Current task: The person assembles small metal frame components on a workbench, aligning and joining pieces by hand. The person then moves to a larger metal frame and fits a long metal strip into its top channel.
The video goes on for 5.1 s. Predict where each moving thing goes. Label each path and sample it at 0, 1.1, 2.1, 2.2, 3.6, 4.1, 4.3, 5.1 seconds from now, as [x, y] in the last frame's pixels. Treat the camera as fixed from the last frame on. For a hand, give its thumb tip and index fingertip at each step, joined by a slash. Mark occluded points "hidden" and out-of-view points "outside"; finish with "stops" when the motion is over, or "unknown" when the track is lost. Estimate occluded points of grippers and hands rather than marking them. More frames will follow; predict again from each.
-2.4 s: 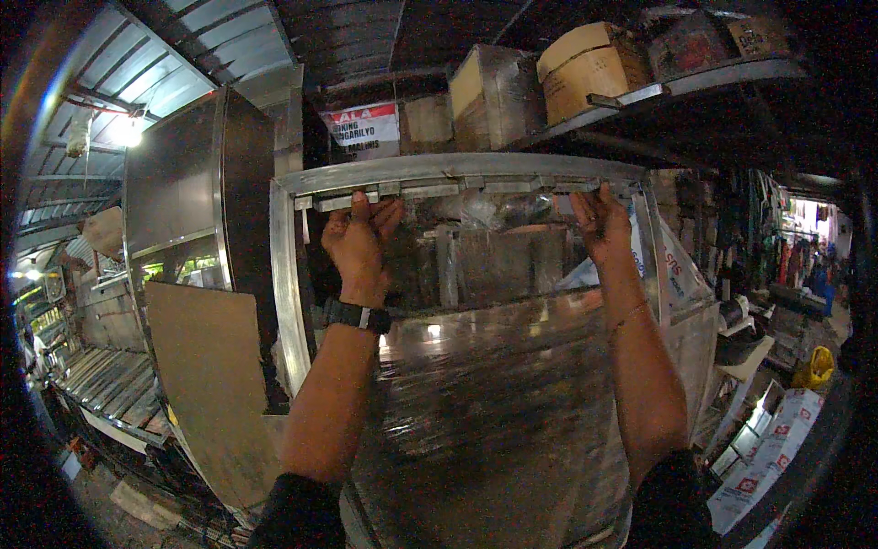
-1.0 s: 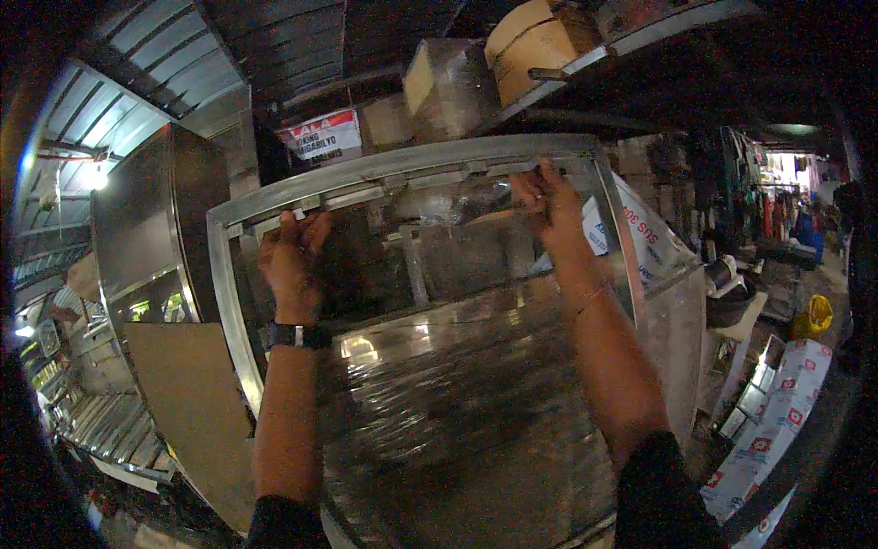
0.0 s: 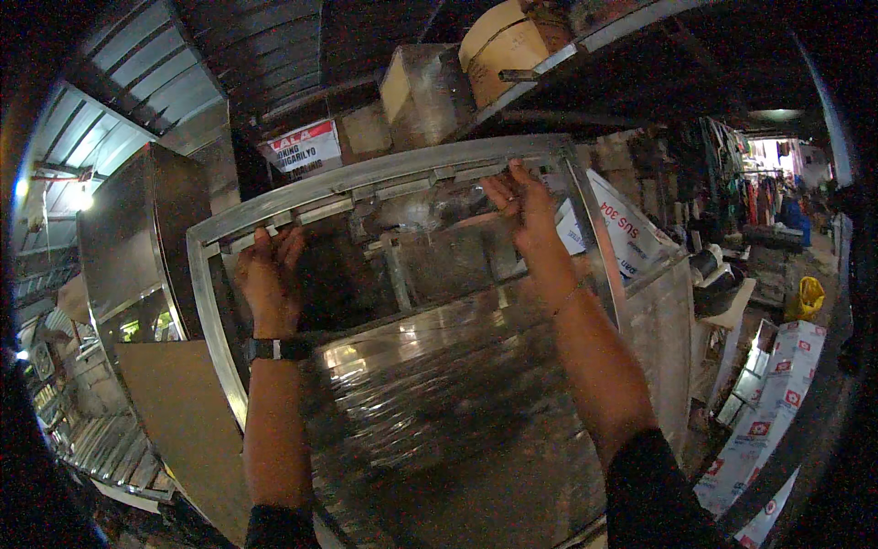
long notched metal strip: [384, 192] [387, 190] [372, 199] [370, 201] [392, 193] [408, 183] [416, 179] [391, 188]
large rectangular metal frame: [432, 377] [432, 377] [428, 381] [427, 382] [445, 389] [438, 391] [436, 395] [429, 375]
left hand: [273, 228]/[273, 232] [267, 230]/[270, 232] [260, 237]/[270, 243] [261, 237]/[270, 243] [298, 241]/[273, 190] [322, 207]/[286, 174] [312, 197]/[292, 172] [268, 233]/[248, 196]
right hand: [513, 161]/[509, 166] [506, 160]/[498, 170] [522, 172]/[518, 137] [519, 173]/[512, 134] [533, 174]/[530, 137] [547, 159]/[539, 125] [552, 159]/[544, 124] [503, 162]/[498, 138]

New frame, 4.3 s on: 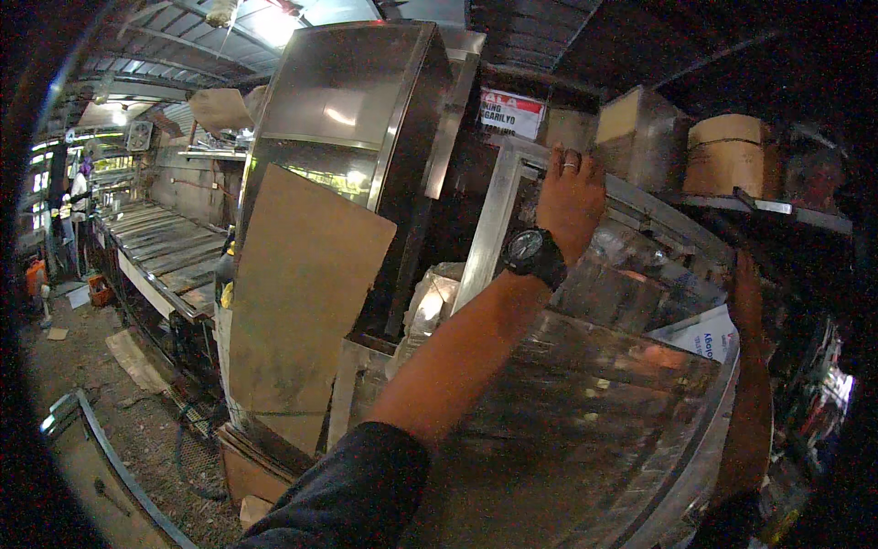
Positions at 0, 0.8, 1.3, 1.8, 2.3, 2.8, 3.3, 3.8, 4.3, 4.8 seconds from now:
long notched metal strip: [653, 231] [638, 226] [631, 213] [620, 216] [625, 215] [625, 220] [639, 222] [643, 229] [631, 220] [633, 222]
large rectangular metal frame: [576, 398] [566, 379] [541, 381] [546, 377] [548, 382] [558, 383] [567, 404] [558, 404] [573, 398] [573, 384]
left hand: [596, 193]/[593, 162] [534, 188]/[537, 147] [503, 170]/[513, 130] [492, 171]/[497, 132] [505, 174]/[507, 134] [517, 179]/[525, 147] [570, 194]/[569, 159] [590, 197]/[582, 155] [571, 198]/[570, 154] [543, 192]/[550, 152]
right hand: [730, 279]/[740, 250] [705, 259]/[711, 239] [692, 240]/[692, 233] [695, 247]/[698, 237] [691, 250]/[700, 234] [695, 251]/[704, 236] [711, 269]/[723, 238] [724, 269]/[733, 242] [716, 271]/[727, 242] [701, 267]/[719, 240]

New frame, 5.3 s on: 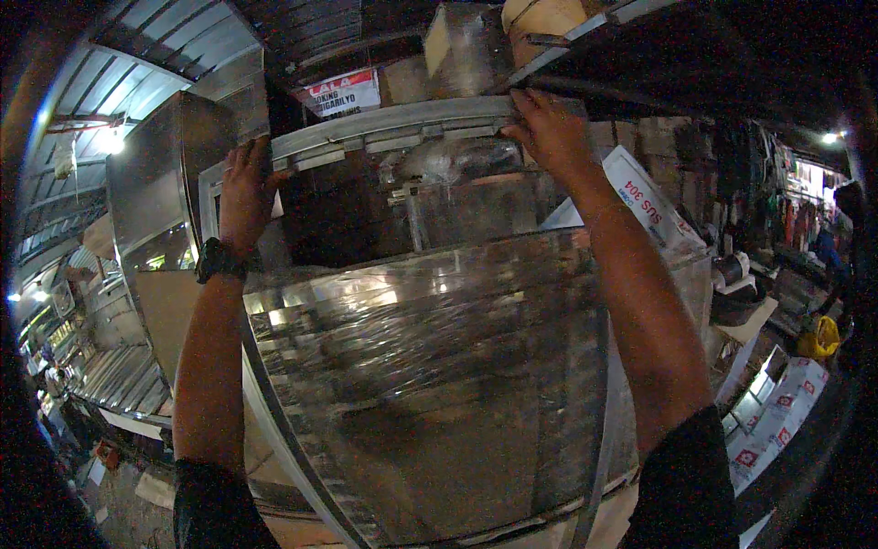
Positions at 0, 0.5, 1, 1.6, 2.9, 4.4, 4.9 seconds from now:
large rectangular metal frame: [420, 323] [425, 320] [422, 328] [419, 334] [415, 340] [426, 327] [416, 336]
left hand: [283, 169]/[264, 134] [284, 170]/[265, 139] [278, 172]/[263, 143] [300, 178]/[277, 163] [235, 209]/[206, 189] [206, 191]/[215, 191] [227, 200]/[212, 193]
right hand: [504, 131]/[514, 92] [502, 130]/[511, 92] [506, 116]/[515, 110] [527, 115]/[540, 105] [485, 113]/[471, 123] [480, 111]/[465, 121] [503, 114]/[481, 122]

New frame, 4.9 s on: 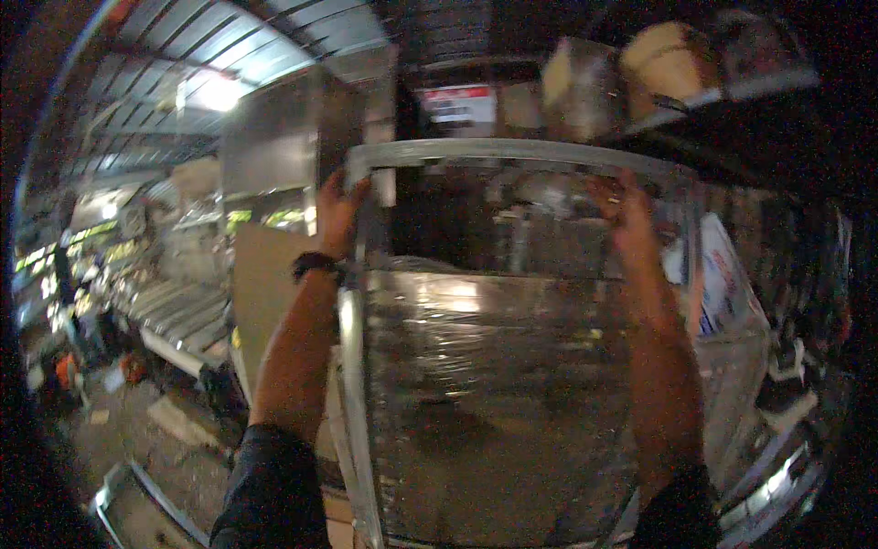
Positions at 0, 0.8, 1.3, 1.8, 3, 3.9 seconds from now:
left hand: [366, 181]/[347, 170] [380, 182]/[368, 163] [376, 189]/[370, 177] [373, 194]/[367, 180] [367, 204]/[372, 189] [371, 209]/[370, 191]
right hand: [627, 168]/[606, 170] [636, 162]/[622, 159] [619, 172]/[614, 177] [618, 172]/[613, 178] [617, 180]/[611, 183] [599, 195]/[592, 192]

